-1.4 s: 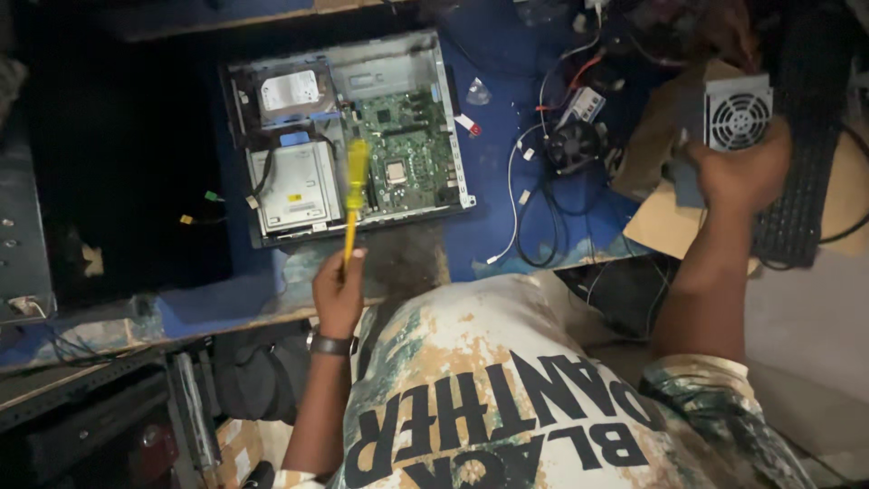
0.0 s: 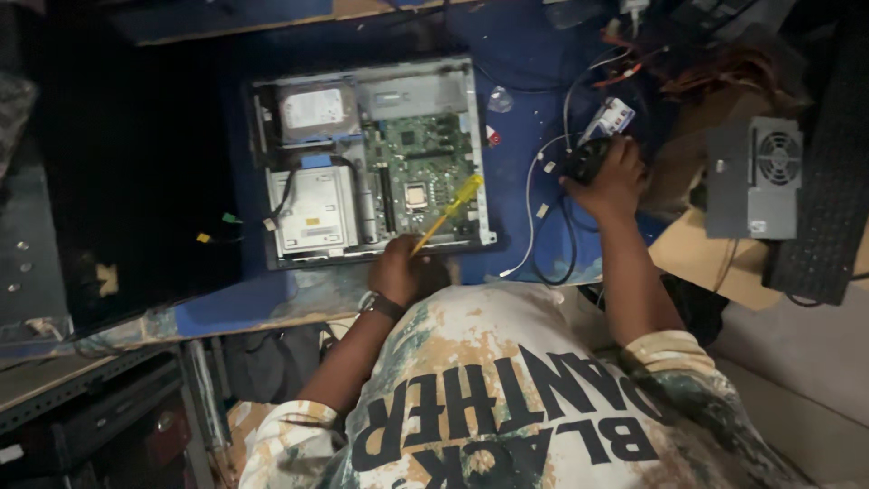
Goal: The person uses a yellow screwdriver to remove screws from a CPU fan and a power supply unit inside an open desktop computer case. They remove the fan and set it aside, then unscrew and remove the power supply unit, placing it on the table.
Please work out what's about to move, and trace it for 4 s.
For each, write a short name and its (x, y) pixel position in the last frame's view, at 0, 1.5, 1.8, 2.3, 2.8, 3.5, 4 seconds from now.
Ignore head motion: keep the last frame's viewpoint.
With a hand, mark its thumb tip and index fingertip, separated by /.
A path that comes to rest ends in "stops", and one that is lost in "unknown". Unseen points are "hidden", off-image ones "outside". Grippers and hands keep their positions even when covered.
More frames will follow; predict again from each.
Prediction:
yellow screwdriver: (449, 213) (370, 211) (376, 208) (388, 211) stops
black CPU fan: (589, 162) (446, 212) (443, 216) (445, 214) (444, 213) (446, 207) (448, 205)
left hand: (425, 258)/(417, 245) (385, 255)/(379, 256) (392, 255)/(385, 254) (395, 258)/(392, 257) (397, 255)/(393, 254) stops
right hand: (560, 177)/(622, 126) (460, 237)/(427, 188) (454, 239)/(422, 193) (459, 236)/(425, 193) (461, 234)/(424, 190) (467, 230)/(425, 189) (471, 230)/(427, 186)

